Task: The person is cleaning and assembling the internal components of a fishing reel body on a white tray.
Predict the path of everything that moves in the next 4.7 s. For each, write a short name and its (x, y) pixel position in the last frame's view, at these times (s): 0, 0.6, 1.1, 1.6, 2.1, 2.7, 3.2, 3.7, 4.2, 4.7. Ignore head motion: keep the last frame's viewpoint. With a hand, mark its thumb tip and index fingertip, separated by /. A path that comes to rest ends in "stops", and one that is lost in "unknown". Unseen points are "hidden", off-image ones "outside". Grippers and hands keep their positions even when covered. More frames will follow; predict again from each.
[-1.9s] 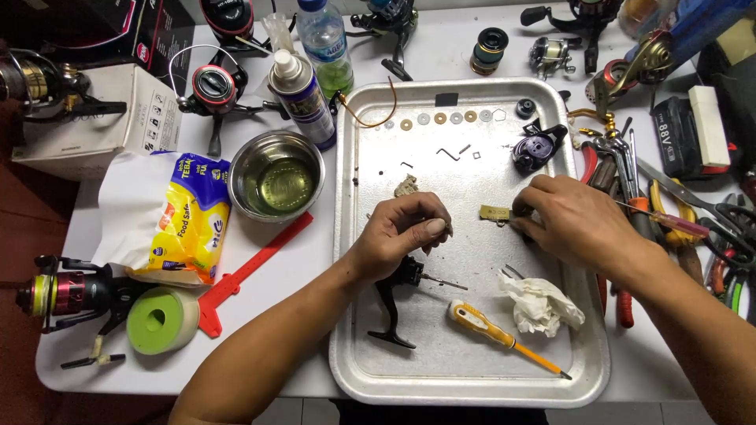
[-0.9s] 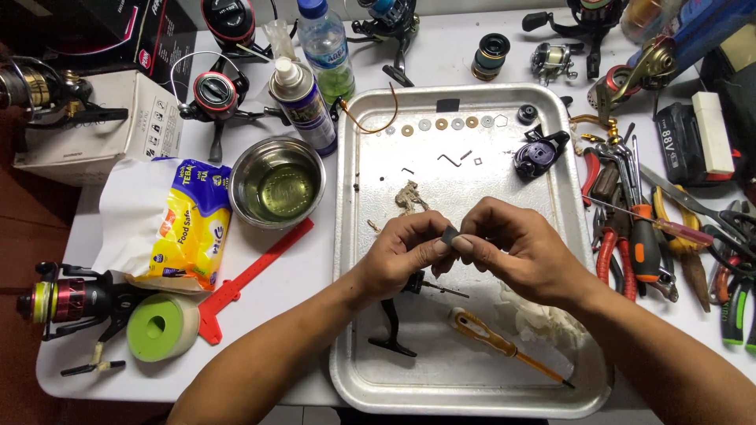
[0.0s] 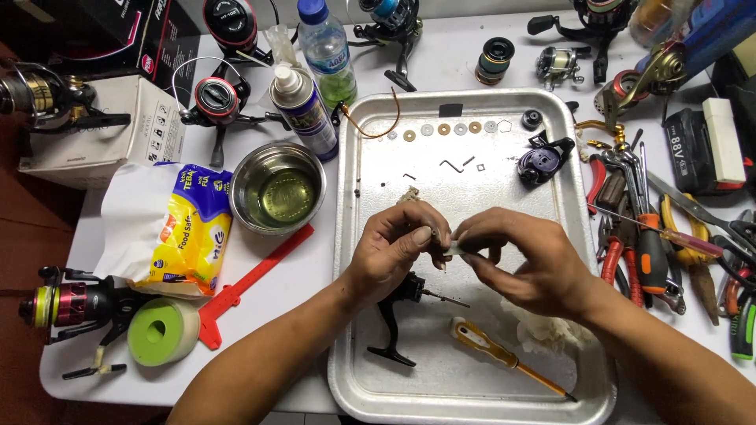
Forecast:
small dark piece of sandpaper: (456, 248) (470, 239) (512, 250) (504, 241) (465, 252) (462, 253) stops
tiny metal reel part: (441, 240) (441, 247) (446, 250) (449, 254) (457, 252) hidden hidden hidden hidden hidden
left hand: (427, 229)/(435, 236) (431, 228)/(442, 234) (440, 243)/(446, 251) (443, 249)/(449, 255) (449, 250)/(454, 253) (453, 256)/(456, 265) stops
right hand: (463, 253)/(456, 241) (486, 233)/(482, 230) (511, 226)/(519, 229) (510, 238)/(503, 236) (482, 246)/(471, 239) (470, 254)/(464, 241) (464, 261)/(461, 254) stops

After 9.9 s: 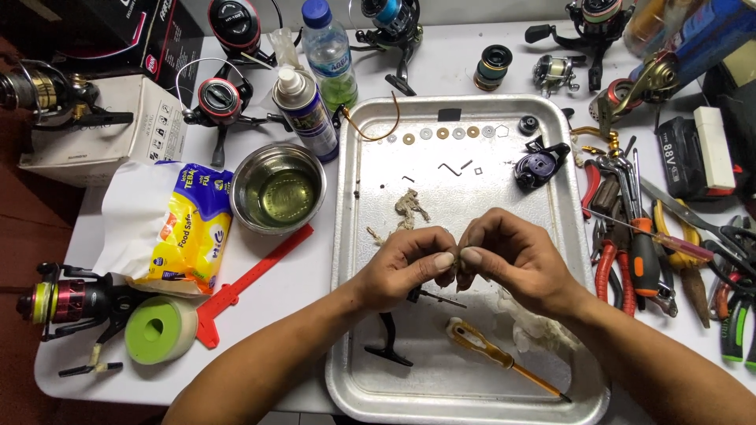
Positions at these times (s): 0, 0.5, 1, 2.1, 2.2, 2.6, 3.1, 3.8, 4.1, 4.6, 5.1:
right hand: (465, 254)/(466, 255) (457, 264)/(461, 265) (458, 264)/(462, 265) (462, 258)/(463, 261) (463, 256)/(465, 259) (458, 261)/(462, 264) (460, 265)/(463, 266) (458, 264)/(461, 264) (457, 264)/(461, 267) (459, 267)/(463, 265) (461, 270)/(463, 266)

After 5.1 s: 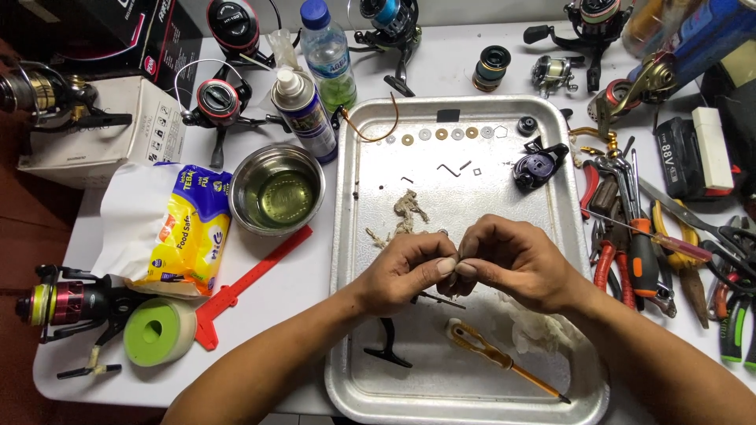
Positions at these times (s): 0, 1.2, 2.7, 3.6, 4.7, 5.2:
small dark piece of sandpaper: (458, 268) (457, 268) (458, 268) (462, 271) (478, 278) (477, 282)

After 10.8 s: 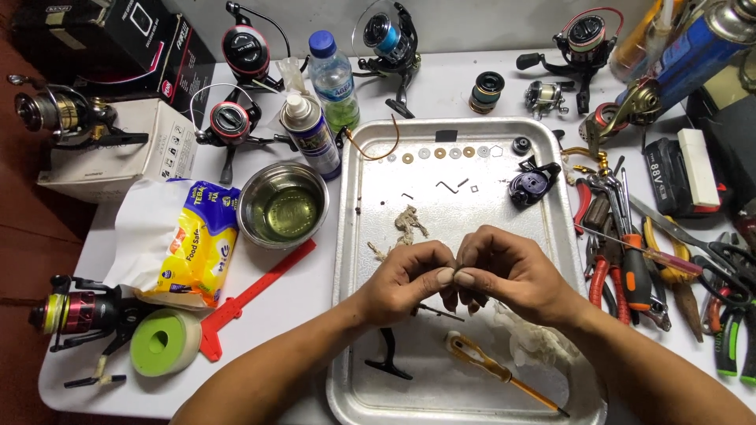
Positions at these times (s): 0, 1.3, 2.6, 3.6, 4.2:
small dark piece of sandpaper: (471, 290) (469, 286) (473, 287) (477, 277) (463, 277)
right hand: (457, 274)/(460, 273) (456, 271)/(460, 268) (462, 270)/(467, 265) (470, 262)/(473, 259) (456, 272)/(457, 267)

